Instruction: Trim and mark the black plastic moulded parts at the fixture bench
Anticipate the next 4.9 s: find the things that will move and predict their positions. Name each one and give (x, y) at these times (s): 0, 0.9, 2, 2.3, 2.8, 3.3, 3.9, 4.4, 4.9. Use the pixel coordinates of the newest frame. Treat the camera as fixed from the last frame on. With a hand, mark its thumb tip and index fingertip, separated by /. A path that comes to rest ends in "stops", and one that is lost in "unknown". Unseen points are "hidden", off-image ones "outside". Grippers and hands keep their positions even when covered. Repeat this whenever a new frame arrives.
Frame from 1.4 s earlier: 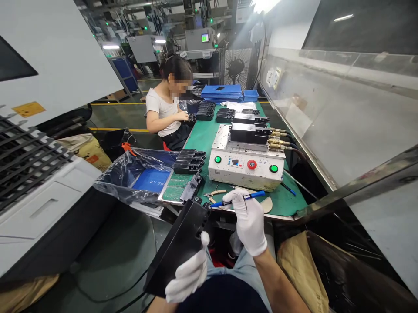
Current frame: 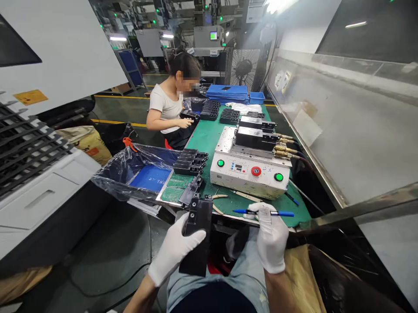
blue pen-style tool: (264, 213) (251, 224) (208, 273) (195, 270) (209, 265) (196, 275) (241, 241) (248, 217) (245, 213)
black plastic moulded part: (197, 235) (199, 146) stops
black plastic moulded part: (191, 190) (191, 190) (181, 203) (184, 204) (159, 204) (158, 208) (173, 233) (178, 245) (184, 258)
left hand: (206, 229)/(203, 217) (204, 143)/(201, 143) (181, 195)/(182, 187) (184, 195)/(184, 187) (161, 194)/(170, 184) (167, 195)/(172, 185) (183, 222)/(190, 216) unknown
right hand: (262, 206)/(250, 209) (250, 215)/(241, 222) (205, 264)/(194, 254) (193, 265)/(182, 254) (204, 258)/(194, 248) (191, 270)/(177, 263) (226, 230)/(221, 230) (238, 208)/(232, 211) (237, 206)/(228, 209)

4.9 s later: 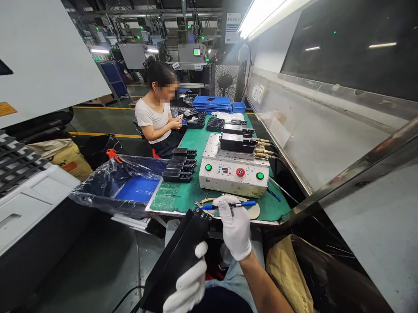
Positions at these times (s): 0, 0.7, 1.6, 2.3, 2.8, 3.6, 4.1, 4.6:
blue pen-style tool: (229, 205) (243, 209) (228, 212) (218, 224) (248, 208) (286, 180) (278, 180) hidden
black plastic moulded part: (176, 259) (200, 254) (207, 246) (202, 241) (181, 194) (186, 167) (188, 167) (194, 163)
black plastic moulded part: (238, 131) (238, 131) (238, 131) (238, 131) (238, 131) (238, 131) (238, 131) (240, 123)
left hand: (188, 236)/(196, 253) (207, 253)/(207, 230) (209, 254)/(210, 224) (209, 246)/(207, 220) (181, 201)/(184, 187) (184, 169)/(182, 165) (184, 167)/(183, 166) (248, 126)/(245, 122)
right hand: (221, 200)/(215, 205) (233, 203)/(229, 207) (217, 209)/(214, 215) (209, 221)/(207, 226) (242, 207)/(234, 206) (284, 180)/(282, 178) (272, 181)/(269, 179) (281, 167)/(278, 159)

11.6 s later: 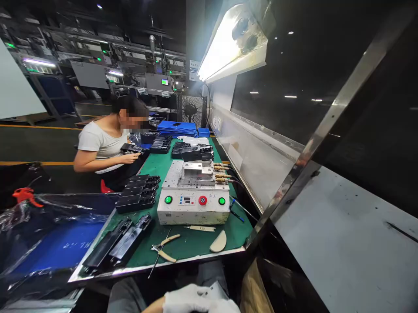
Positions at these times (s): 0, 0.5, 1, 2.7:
black plastic moulded part: hidden (193, 270) (190, 159) (196, 169)
black plastic moulded part: hidden (218, 283) (196, 149) (194, 155)
left hand: (215, 303)/(213, 304) (192, 249)/(189, 234) (186, 145)/(189, 145) (179, 152)/(181, 148)

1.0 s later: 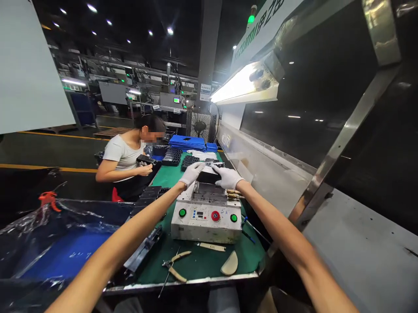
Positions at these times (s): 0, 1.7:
black plastic moulded part: (206, 177) (210, 186)
left hand: (204, 163)/(206, 163) (196, 168)/(197, 165)
right hand: (217, 183)/(213, 165) (218, 162)/(219, 163)

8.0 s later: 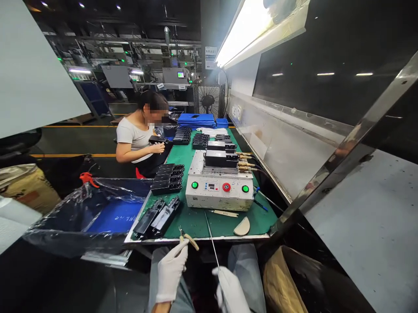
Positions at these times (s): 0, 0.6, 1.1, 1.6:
beige-handled cutting pliers: (185, 239) (200, 254) (241, 150) (240, 150)
thin metal rod: (212, 243) (201, 226) (202, 230) (202, 230)
left hand: (188, 245)/(186, 242) (204, 256)/(199, 239) (172, 255)/(174, 247) unknown
right hand: (215, 264)/(210, 272) (212, 237)/(195, 247) (235, 153)/(244, 157) (236, 154)/(241, 152)

